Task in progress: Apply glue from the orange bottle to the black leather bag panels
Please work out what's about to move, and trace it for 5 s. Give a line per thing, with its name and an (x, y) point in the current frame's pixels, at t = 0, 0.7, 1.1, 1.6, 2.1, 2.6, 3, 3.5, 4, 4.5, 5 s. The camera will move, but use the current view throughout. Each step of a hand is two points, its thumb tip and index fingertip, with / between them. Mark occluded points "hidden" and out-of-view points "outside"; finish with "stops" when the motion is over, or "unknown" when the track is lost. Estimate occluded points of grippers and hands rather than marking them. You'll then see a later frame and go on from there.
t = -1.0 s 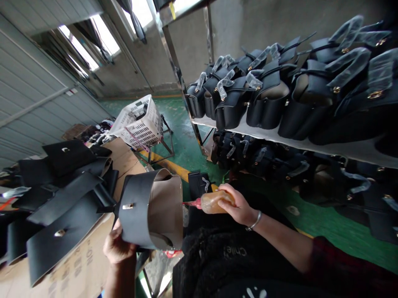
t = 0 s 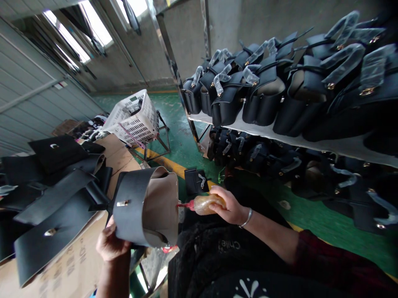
orange glue bottle with red nozzle: (206, 204) (210, 213) (210, 219) (208, 203) (208, 205) (210, 226) (218, 217) (225, 209) (224, 209) (223, 203) (206, 188)
black leather bag with beige lining: (146, 207) (146, 206) (146, 206) (144, 204) (145, 203) (146, 204) (143, 203) (139, 203) (136, 202) (133, 201) (136, 206)
left hand: (116, 222)/(117, 210) (118, 223)/(116, 209) (116, 222)/(117, 210) (112, 215)/(113, 207) (113, 213)/(113, 206) (113, 211)/(112, 204) unknown
right hand: (208, 204)/(208, 199) (214, 213)/(212, 205) (212, 217)/(211, 211) (209, 198)/(210, 194) (211, 196)/(211, 196) (211, 212)/(210, 210) unknown

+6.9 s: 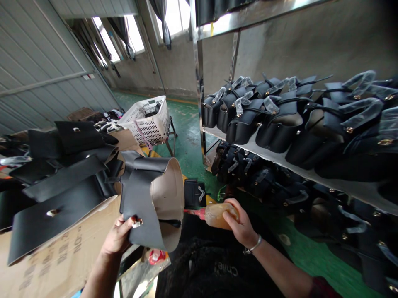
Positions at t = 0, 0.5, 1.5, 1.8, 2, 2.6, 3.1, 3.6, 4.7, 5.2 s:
orange glue bottle with red nozzle: (219, 215) (218, 211) (220, 215) (216, 225) (215, 227) (218, 225) (218, 231) (218, 230) (217, 218) (216, 222)
black leather bag with beige lining: (151, 200) (152, 201) (152, 200) (152, 200) (152, 201) (152, 200) (151, 199) (151, 199) (151, 199) (138, 199)
right hand: (224, 213)/(224, 206) (223, 208)/(223, 199) (225, 207)/(224, 202) (222, 215)/(220, 211) (221, 220)/(219, 214) (222, 221)/(221, 215) (224, 227)/(221, 220) (223, 229)/(221, 222) (222, 215)/(222, 209) (219, 216)/(219, 211)

